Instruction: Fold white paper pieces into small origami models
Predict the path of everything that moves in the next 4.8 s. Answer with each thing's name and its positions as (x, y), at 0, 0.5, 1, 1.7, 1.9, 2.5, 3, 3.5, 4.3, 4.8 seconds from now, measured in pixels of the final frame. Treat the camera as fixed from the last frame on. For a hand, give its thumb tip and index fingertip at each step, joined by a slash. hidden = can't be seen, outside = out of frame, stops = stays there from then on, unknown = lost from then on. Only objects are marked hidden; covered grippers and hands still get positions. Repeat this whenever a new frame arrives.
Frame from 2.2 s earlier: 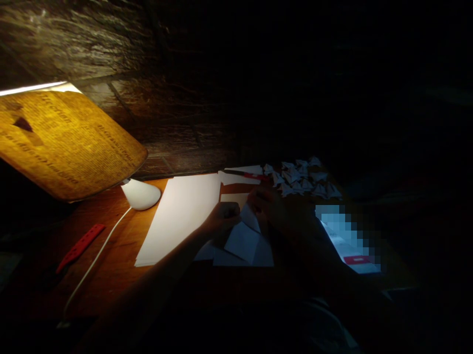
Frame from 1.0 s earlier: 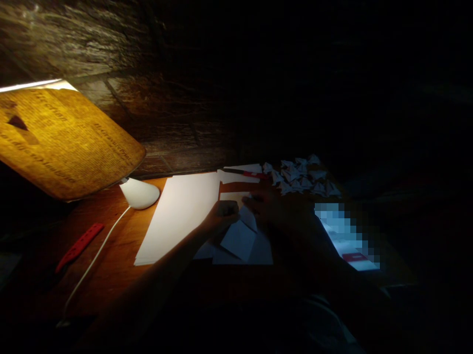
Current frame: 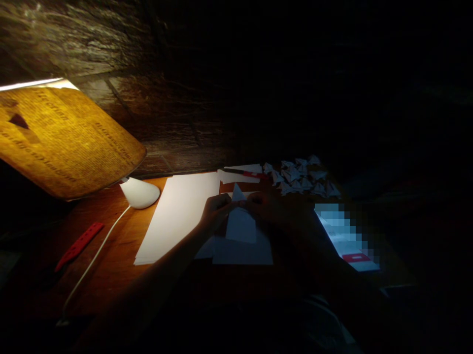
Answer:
partly folded white paper: (240, 218) (241, 217) (237, 210) (239, 219) (243, 228) (243, 234) (243, 238) (241, 229) (242, 222) (240, 217)
left hand: (240, 202)/(228, 211) (237, 201)/(227, 209) (232, 198)/(223, 207) (237, 203)/(227, 211) (244, 211)/(231, 217) (247, 216)/(234, 219) (248, 220)/(233, 221) (245, 213)/(233, 216) (241, 206)/(229, 212) (238, 202)/(227, 209)
right hand: (236, 203)/(250, 211) (237, 202)/(250, 210) (236, 202)/(250, 210) (240, 197)/(248, 208) (239, 197)/(251, 208) (240, 197)/(251, 208) (242, 193)/(255, 207) (238, 202)/(253, 212) stops

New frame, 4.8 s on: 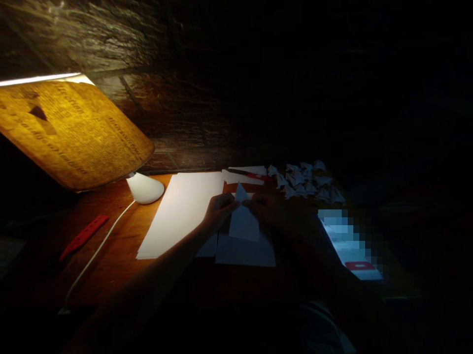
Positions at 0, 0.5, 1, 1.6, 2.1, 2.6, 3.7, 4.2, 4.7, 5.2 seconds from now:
left hand: (242, 202)/(231, 209) (240, 200)/(229, 208) (237, 197)/(234, 201) (241, 199)/(233, 207) (240, 199)/(232, 206) (241, 204)/(236, 205) (224, 189)/(223, 196) (222, 186)/(221, 195) (241, 200)/(235, 202) (243, 206)/(237, 208)
right hand: (242, 200)/(253, 211) (243, 199)/(253, 211) (239, 205)/(251, 215) (238, 210)/(246, 217) (241, 211)/(246, 217) (239, 209)/(247, 214) (241, 206)/(249, 213) (243, 205)/(251, 212) (246, 201)/(251, 207) (244, 208)/(246, 210)

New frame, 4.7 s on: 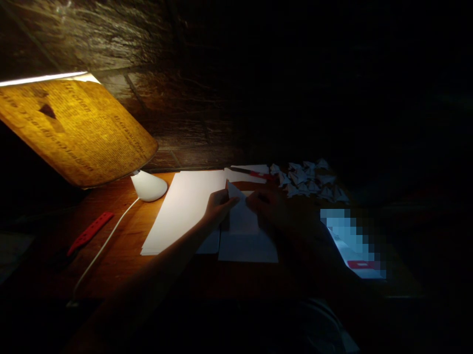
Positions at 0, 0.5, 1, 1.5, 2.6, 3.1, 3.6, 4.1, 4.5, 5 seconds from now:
partly folded white paper: (241, 212) (246, 220) (248, 218) (247, 213) (244, 210) (243, 209) (245, 212) (248, 216) (249, 219) (251, 220)
left hand: (243, 199)/(238, 201) (246, 204)/(239, 206) (243, 200)/(239, 203) (236, 194)/(232, 198) (223, 186)/(218, 191) (246, 203)/(240, 205) (249, 204)/(241, 207) (247, 202)/(238, 206) (244, 202)/(240, 204) (244, 204)/(241, 204)

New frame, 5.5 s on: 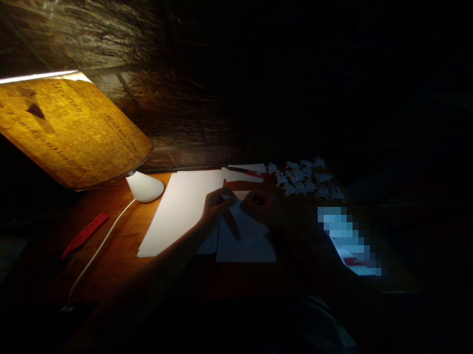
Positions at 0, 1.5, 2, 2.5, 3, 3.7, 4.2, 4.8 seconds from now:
partly folded white paper: (246, 216) (239, 204) (236, 207) (239, 205) (242, 218) (238, 220) (240, 220) (240, 217)
left hand: (237, 199)/(233, 201) (224, 183)/(228, 180) (232, 189)/(236, 185) (237, 195)/(242, 188) (237, 201)/(239, 197) (245, 206)/(242, 195) (242, 200)/(249, 203) (245, 206)/(239, 187)
right hand: (244, 202)/(247, 206) (246, 193)/(252, 198) (241, 200)/(248, 202) (240, 201)/(242, 205) (241, 202)/(244, 216) (250, 195)/(250, 193) (254, 193)/(252, 192) (241, 203)/(248, 208)

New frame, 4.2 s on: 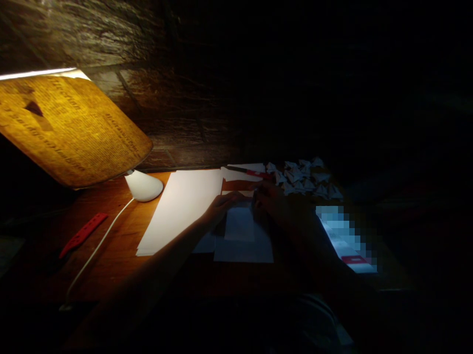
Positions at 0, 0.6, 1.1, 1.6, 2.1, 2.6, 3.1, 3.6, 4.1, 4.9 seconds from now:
partly folded white paper: (239, 219) (239, 216) (241, 217) (246, 209) (247, 204) (247, 204) (247, 204) (244, 205) (243, 217) (239, 223)
left hand: (242, 199)/(248, 202) (244, 205)/(238, 186) (242, 197)/(232, 203) (240, 196)/(232, 206) (237, 193)/(233, 204) (240, 197)/(232, 207) (239, 199)/(234, 204) (235, 195)/(228, 202) (239, 195)/(232, 204) (238, 192)/(228, 203)
right hand: (253, 192)/(251, 191) (240, 202)/(247, 207) (245, 193)/(247, 204) (245, 195)/(254, 203) (249, 191)/(258, 199) (250, 191)/(259, 199) (251, 190)/(259, 199) (248, 191)/(256, 199) (242, 201)/(253, 206) (238, 211)/(243, 215)

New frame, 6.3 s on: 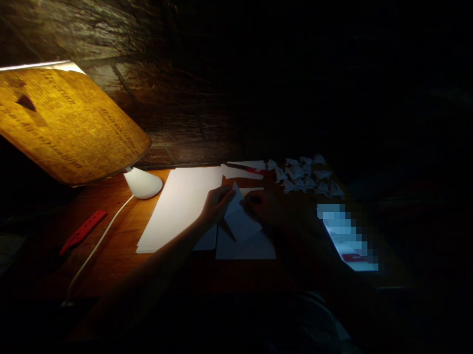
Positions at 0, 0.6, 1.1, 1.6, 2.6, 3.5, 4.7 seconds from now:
left hand: (238, 190)/(229, 201) (241, 193)/(228, 204) (240, 193)/(228, 204) (243, 198)/(230, 208) (246, 202)/(234, 210) stops
right hand: (239, 201)/(246, 209) (235, 204)/(246, 209) (237, 199)/(248, 207) (240, 196)/(250, 205) (243, 194)/(252, 202) (249, 185)/(255, 198) (241, 199)/(246, 202)

